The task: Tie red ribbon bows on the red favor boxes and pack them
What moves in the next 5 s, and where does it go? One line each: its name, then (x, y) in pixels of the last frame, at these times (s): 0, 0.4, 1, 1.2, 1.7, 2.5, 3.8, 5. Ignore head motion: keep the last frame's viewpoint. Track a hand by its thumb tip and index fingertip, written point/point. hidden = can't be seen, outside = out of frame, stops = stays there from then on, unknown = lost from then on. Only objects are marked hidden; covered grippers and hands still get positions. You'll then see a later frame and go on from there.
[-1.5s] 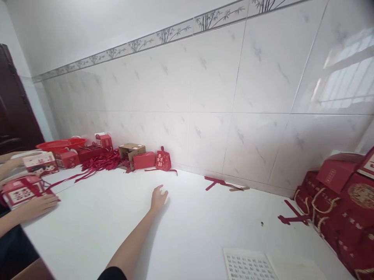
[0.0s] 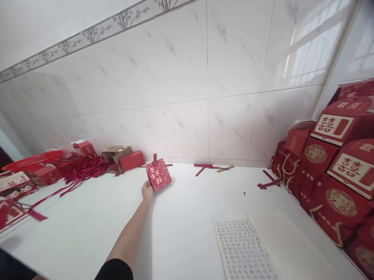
red favor box with printed characters and loop tab: (158, 174) (177, 223) outside hidden hidden outside outside outside
left hand: (151, 180)/(153, 182) (168, 220)/(171, 218) outside outside outside outside/(221, 277) outside/(218, 274) outside

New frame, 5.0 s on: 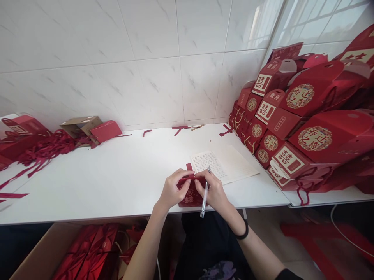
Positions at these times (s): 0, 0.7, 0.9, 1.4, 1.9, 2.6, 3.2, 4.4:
red favor box with printed characters and loop tab: (191, 192) (190, 192) (191, 192) (190, 192) (191, 193) (190, 187) (145, 195) outside
clear pen with black grip: (206, 194) (204, 193) (204, 193) (203, 192) (205, 193) (224, 172) (224, 172) hidden
left hand: (189, 180)/(195, 174) (188, 180)/(194, 175) (188, 180)/(194, 175) (187, 178)/(193, 175) (189, 180)/(187, 183) (189, 193)/(184, 181) (133, 204)/(142, 198) outside
right hand: (197, 180)/(195, 177) (198, 180)/(195, 180) (197, 180)/(195, 180) (197, 179)/(194, 180) (195, 180)/(194, 182) (229, 171)/(226, 168) (219, 193)/(217, 193) (220, 200)/(220, 200)

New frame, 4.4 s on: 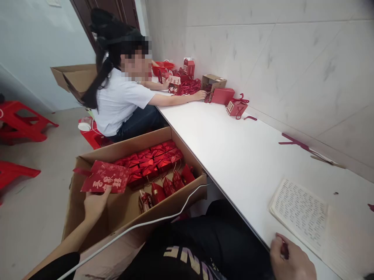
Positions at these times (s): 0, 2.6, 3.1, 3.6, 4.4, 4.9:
clear pen with black grip: hidden (342, 262) outside outside outside (336, 279)
right hand: (279, 239)/(275, 238) (346, 264)/(353, 255) unknown

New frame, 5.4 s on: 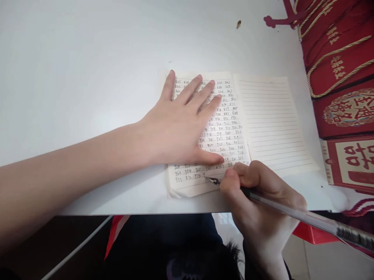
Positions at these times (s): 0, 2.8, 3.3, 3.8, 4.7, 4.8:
clear pen with black grip: (288, 212) hidden hidden (232, 212) hidden hidden
left hand: (225, 163)/(224, 104) outside outside outside unknown

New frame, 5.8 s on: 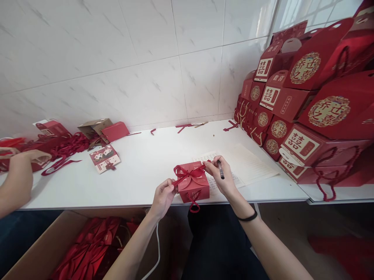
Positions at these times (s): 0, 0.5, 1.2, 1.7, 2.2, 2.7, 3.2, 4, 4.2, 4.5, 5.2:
clear pen with black grip: (221, 170) (225, 169) (208, 185) (212, 173) (221, 189) (217, 176) (208, 177) (209, 179) (209, 183) (212, 184) (216, 180)
left hand: (175, 184)/(170, 192) (168, 190)/(163, 197) (189, 176)/(193, 175) (190, 174)/(191, 176) (190, 173)/(190, 176) (187, 174)/(188, 173) (176, 171)/(175, 176) (179, 171)/(176, 181) (178, 171)/(177, 179) (179, 173)/(182, 176) (179, 172)/(177, 181)
right hand: (205, 161)/(214, 164) (210, 162)/(218, 165) (196, 178)/(198, 174) (199, 163)/(200, 161) (203, 177)/(208, 177) (204, 161)/(210, 163) (195, 165)/(200, 165) (198, 167)/(201, 169) (197, 168)/(201, 170) (199, 171)/(203, 169) (198, 167)/(205, 170)

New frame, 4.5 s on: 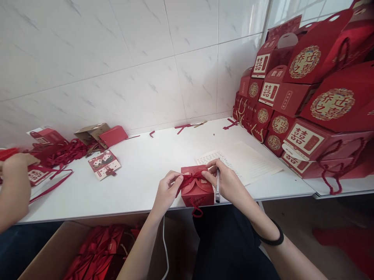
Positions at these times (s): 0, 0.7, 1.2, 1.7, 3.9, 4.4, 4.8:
clear pen with black grip: (218, 185) (222, 180) (226, 179) (225, 180) hidden hidden (248, 189)
red favor box with ribbon bow and cord handle: (197, 187) (198, 187) (198, 187) (198, 187) outside outside hidden
left hand: (183, 176)/(186, 178) (183, 175)/(181, 184) (183, 175)/(180, 184) (184, 176)/(179, 185) outside outside unknown
right hand: (204, 172)/(207, 170) (203, 168)/(210, 171) (206, 169)/(215, 171) (204, 169)/(215, 173) unknown

